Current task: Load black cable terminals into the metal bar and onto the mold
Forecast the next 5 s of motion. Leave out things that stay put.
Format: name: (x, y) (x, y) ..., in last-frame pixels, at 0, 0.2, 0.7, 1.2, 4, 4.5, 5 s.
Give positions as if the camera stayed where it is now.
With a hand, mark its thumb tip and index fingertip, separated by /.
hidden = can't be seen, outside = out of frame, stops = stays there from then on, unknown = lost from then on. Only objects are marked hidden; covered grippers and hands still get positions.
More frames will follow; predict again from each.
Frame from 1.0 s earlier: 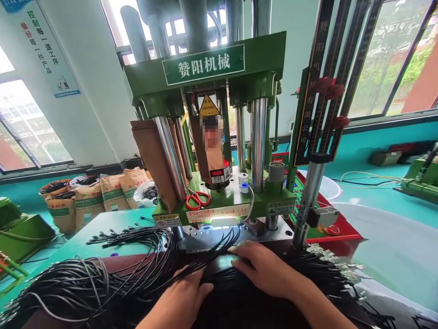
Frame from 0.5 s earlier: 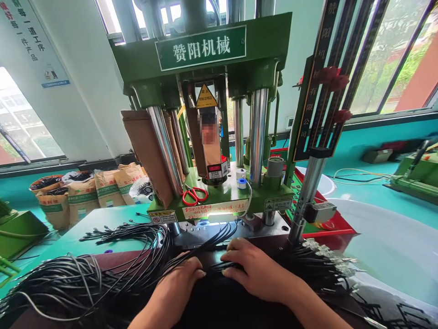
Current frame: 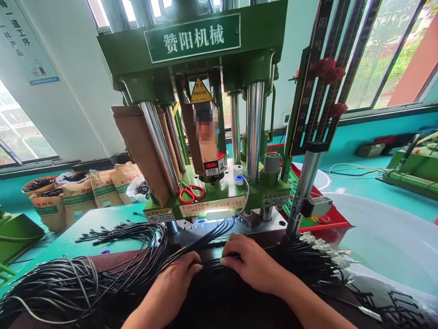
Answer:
slotted metal bar: (209, 244) (209, 244) (209, 244) (209, 244) (207, 244) (267, 247) (287, 279)
bunch of black cables with terminals: (212, 264) (212, 263) (213, 262) (213, 262) hidden hidden (259, 317)
left hand: (198, 264)/(201, 270) (202, 273)/(202, 260) (198, 265)/(202, 267) (202, 294)/(202, 277) unknown
right hand: (222, 260)/(224, 263) (223, 252)/(221, 255) (224, 265)/(222, 262) (229, 257)/(229, 261) (242, 237)/(235, 238) (288, 256)/(274, 254) (306, 294)/(288, 275)

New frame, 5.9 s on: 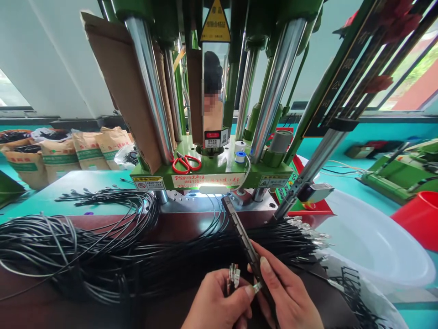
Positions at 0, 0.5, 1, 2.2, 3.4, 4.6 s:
slotted metal bar: (248, 249) (247, 252) (259, 259) (259, 264) (252, 262) (257, 273)
bunch of black cables with terminals: (236, 283) (235, 287) (241, 283) (238, 280) (240, 283) (243, 293)
left hand: (261, 281)/(250, 300) (260, 288)/(251, 302) (263, 282)/(252, 289) (248, 284)/(243, 276) (258, 276)/(247, 293) (249, 277)/(242, 286)
right hand: (260, 261)/(249, 244) (264, 266)/(251, 246) (271, 273)/(258, 252) (273, 273)/(255, 256) (267, 279)/(253, 259) (273, 281)/(255, 264)

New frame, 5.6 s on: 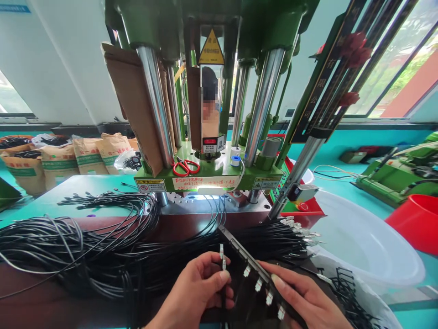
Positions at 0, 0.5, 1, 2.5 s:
slotted metal bar: (256, 269) (253, 270) (253, 271) (246, 276)
bunch of black cables with terminals: (238, 285) (241, 285) (242, 288) (237, 299)
left hand: (234, 273)/(231, 265) (239, 268)/(235, 272) (241, 267)/(235, 271) (224, 265)/(223, 279)
right hand: (273, 275)/(259, 265) (272, 280)/(253, 266) (266, 280)/(251, 269) (267, 289)/(251, 272)

